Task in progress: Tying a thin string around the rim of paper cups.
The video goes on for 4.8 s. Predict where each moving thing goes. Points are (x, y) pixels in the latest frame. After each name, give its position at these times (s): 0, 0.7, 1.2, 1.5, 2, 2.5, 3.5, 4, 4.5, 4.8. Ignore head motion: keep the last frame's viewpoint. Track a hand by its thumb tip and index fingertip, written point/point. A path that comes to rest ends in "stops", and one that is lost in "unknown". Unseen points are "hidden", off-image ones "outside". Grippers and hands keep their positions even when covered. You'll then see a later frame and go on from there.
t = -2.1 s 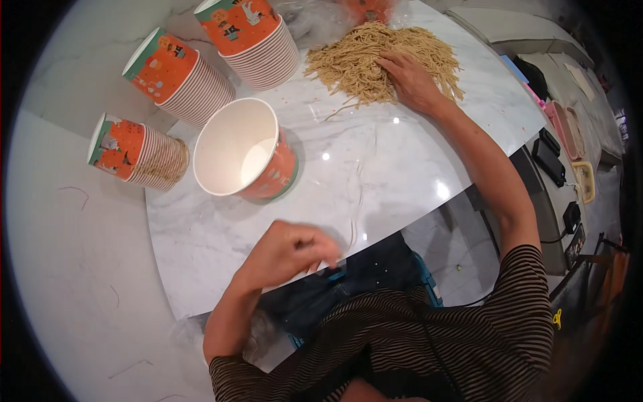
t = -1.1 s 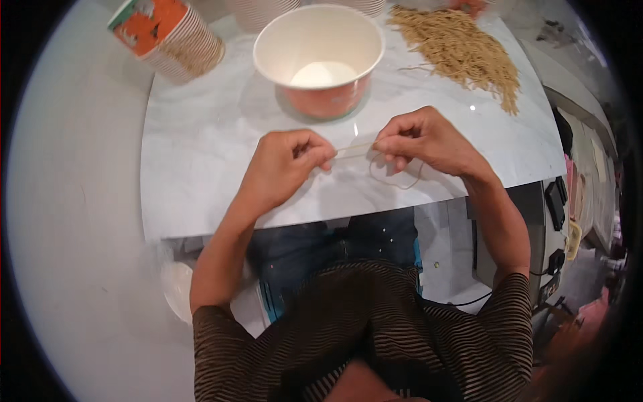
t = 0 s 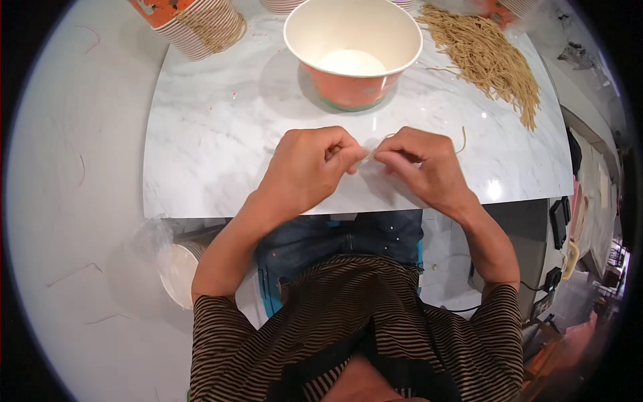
orange and green paper cup with white interior: (353, 48) (327, 45) (340, 49) (343, 51) (346, 51) (353, 51) (351, 56) (349, 64) (359, 68) (355, 67)
thin tan string: (390, 137) (403, 166) (407, 166) (411, 167) (410, 167) (412, 168) (413, 165) (420, 151) (419, 142) (414, 142)
left hand: (361, 160)/(351, 168) (332, 84)/(344, 63) (359, 93)/(366, 68) (366, 98)/(370, 72) (371, 99)/(377, 72) (386, 95)/(387, 73) (394, 82)/(384, 80) (374, 67)/(364, 75) (376, 58)/(367, 65) (392, 46)/(390, 35)
right hand: (382, 158)/(379, 154) (414, 73)/(404, 82) (399, 87)/(393, 102) (404, 89)/(392, 102) (402, 92)/(393, 105) (405, 90)/(397, 104) (413, 87)/(402, 99) (435, 75)/(410, 59) (406, 91)/(402, 70) (405, 70)/(397, 66)

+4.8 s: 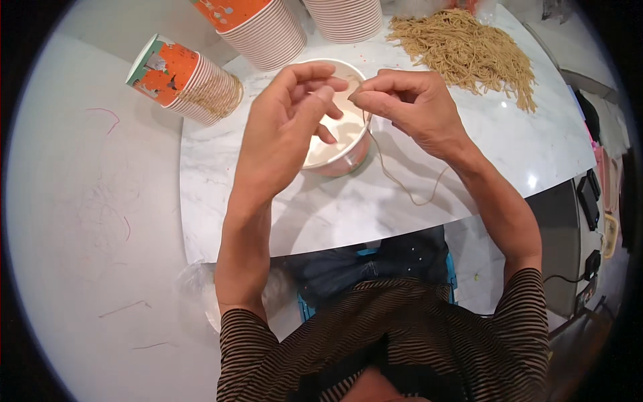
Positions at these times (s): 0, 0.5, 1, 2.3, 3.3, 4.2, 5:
orange and green paper cup with white interior: (323, 117) (322, 111) (323, 115) (318, 108) (327, 90) (335, 89) (334, 89)
thin tan string: (387, 172) (401, 164) (401, 165) (418, 111) (394, 86) (417, 119) (419, 121)
left hand: (334, 95)/(337, 81) (376, 105)/(374, 112) (376, 102)/(374, 109) (398, 107)/(394, 112) (381, 77)/(381, 88) (399, 99)/(395, 87) (389, 85)/(387, 83)
right hand: (359, 108)/(356, 104) (398, 78)/(383, 80) (390, 115)/(383, 83) (425, 99)/(426, 92) (408, 95)/(406, 98) (413, 92)/(404, 105) (401, 83)/(395, 93)

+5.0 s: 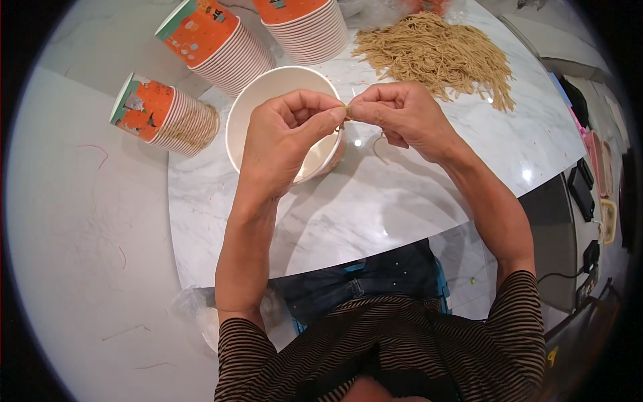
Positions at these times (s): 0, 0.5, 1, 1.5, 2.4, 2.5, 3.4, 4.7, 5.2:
orange and green paper cup with white interior: (285, 124) (284, 125) (280, 128) (281, 125) (291, 116) (290, 117) (293, 116) (292, 112) (288, 113)
thin tan string: (376, 144) (375, 148) (348, 122) (347, 119) (352, 124) (349, 121) (351, 120) (354, 114) (382, 141)
left hand: (339, 111)/(340, 109) (333, 111)/(335, 108) (335, 112)/(323, 96) (334, 114)/(332, 107) (341, 120)/(345, 129) (338, 115)/(341, 126) (333, 106)/(337, 104) (331, 115)/(329, 100) (337, 121)/(337, 111)
right hand: (353, 107)/(351, 117) (349, 121)/(352, 124) (349, 118)/(348, 117) (352, 121)/(355, 115) (360, 124)/(356, 115) (361, 124)/(357, 117) (358, 117)/(358, 119) (365, 110)/(364, 114) (366, 101)/(360, 109)

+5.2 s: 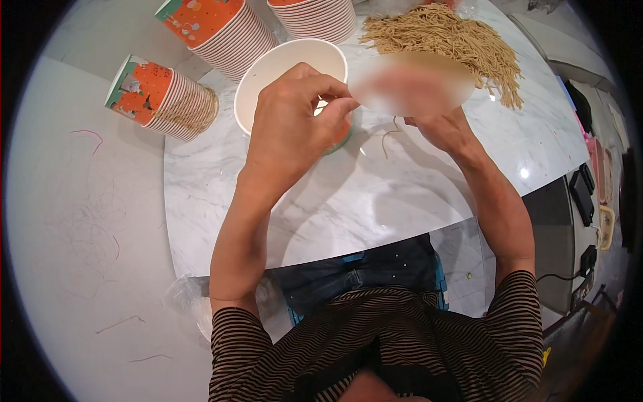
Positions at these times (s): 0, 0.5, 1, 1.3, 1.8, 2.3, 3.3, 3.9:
orange and green paper cup with white interior: (294, 95) (294, 96) (297, 92) (295, 91) (266, 134) (268, 167) (246, 159) (251, 156)
thin tan string: (392, 130) (392, 132) (361, 99) (362, 97) (357, 139) (382, 181) (353, 201) (336, 185)
left hand: (346, 106)/(346, 95) (349, 107)/(346, 98) (340, 100)/(337, 100) (346, 103)/(342, 96) (331, 153)/(330, 143) (302, 190)/(299, 185) (299, 171)/(298, 158) (303, 177)/(298, 168)
right hand: (378, 87)/(370, 95) (369, 98)/(367, 96) (372, 95)/(372, 99) (374, 92)/(374, 95) (363, 140)/(363, 133) (408, 181)/(402, 171) (377, 221)/(360, 213) (362, 209)/(338, 197)

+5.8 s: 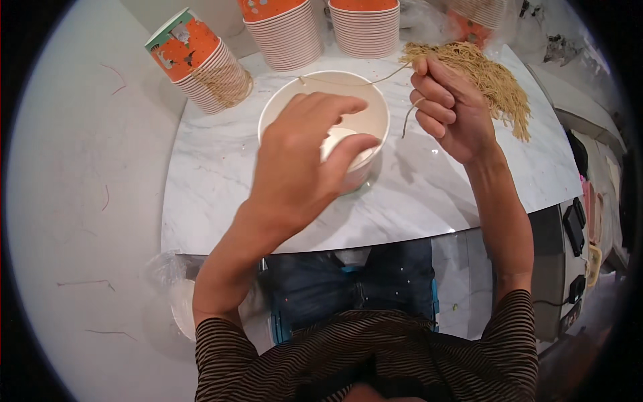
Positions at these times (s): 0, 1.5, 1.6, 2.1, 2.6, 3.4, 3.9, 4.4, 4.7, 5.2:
orange and green paper cup with white interior: (327, 129) (325, 131) (325, 131) (325, 131) (330, 129) (323, 126) (323, 126) (324, 130) (322, 131) (314, 134)
thin tan string: (389, 76) (360, 146) (364, 146) (366, 151) (385, 107) (368, 120) (366, 121) (367, 121) stops
left hand: (363, 143)/(357, 109) (386, 214)/(387, 209) (388, 219)/(388, 211) (377, 218)/(373, 204) (338, 172)/(341, 147) (343, 165)/(347, 136) (344, 166)/(347, 135) (335, 158)/(348, 138) (341, 160)/(353, 139) (340, 154)/(344, 153)
right hand: (437, 55)/(418, 70) (430, 201)/(411, 158) (396, 235)/(380, 191) (394, 221)/(391, 213) (420, 160)/(421, 153) (391, 171)/(392, 167) (383, 168)/(384, 165) (376, 164)/(375, 161) (376, 168)/(375, 161) (371, 166)/(372, 158)

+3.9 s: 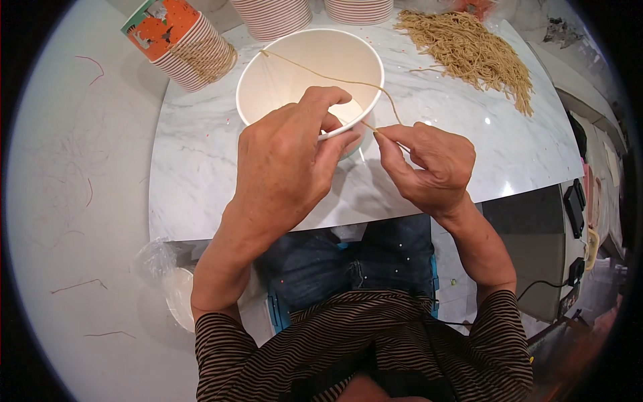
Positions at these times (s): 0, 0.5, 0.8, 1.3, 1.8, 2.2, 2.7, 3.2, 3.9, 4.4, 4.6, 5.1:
orange and green paper cup with white interior: (312, 89) (314, 93) (312, 95) (303, 100) (289, 101) (289, 100) (302, 83) (298, 75) (297, 77) (303, 66) (302, 64) (303, 54)
thin tan string: (362, 83) (363, 84) (364, 84) (368, 84) (280, 77) (357, 75) (348, 49) (332, 48) (348, 85) (351, 53) stops
left hand: (338, 134)/(341, 99) (328, 125)/(342, 102) (334, 127)/(348, 104) (333, 120)/(338, 120) (349, 108)/(357, 108) (318, 98)/(316, 84) (344, 101)/(345, 105) (342, 81)/(342, 92) (335, 98)/(334, 83) (335, 98)/(326, 36) (338, 94)/(316, 19) (324, 86)/(308, 20)
right hand: (383, 136)/(384, 133) (374, 131)/(373, 128) (374, 136)/(373, 127) (369, 134)/(370, 124) (358, 142)/(350, 128) (375, 120)/(371, 107) (362, 80)/(362, 67) (358, 101)/(353, 81) (365, 91)/(365, 86) (357, 98)/(361, 90) (356, 97)/(363, 91) (358, 102)/(363, 95)

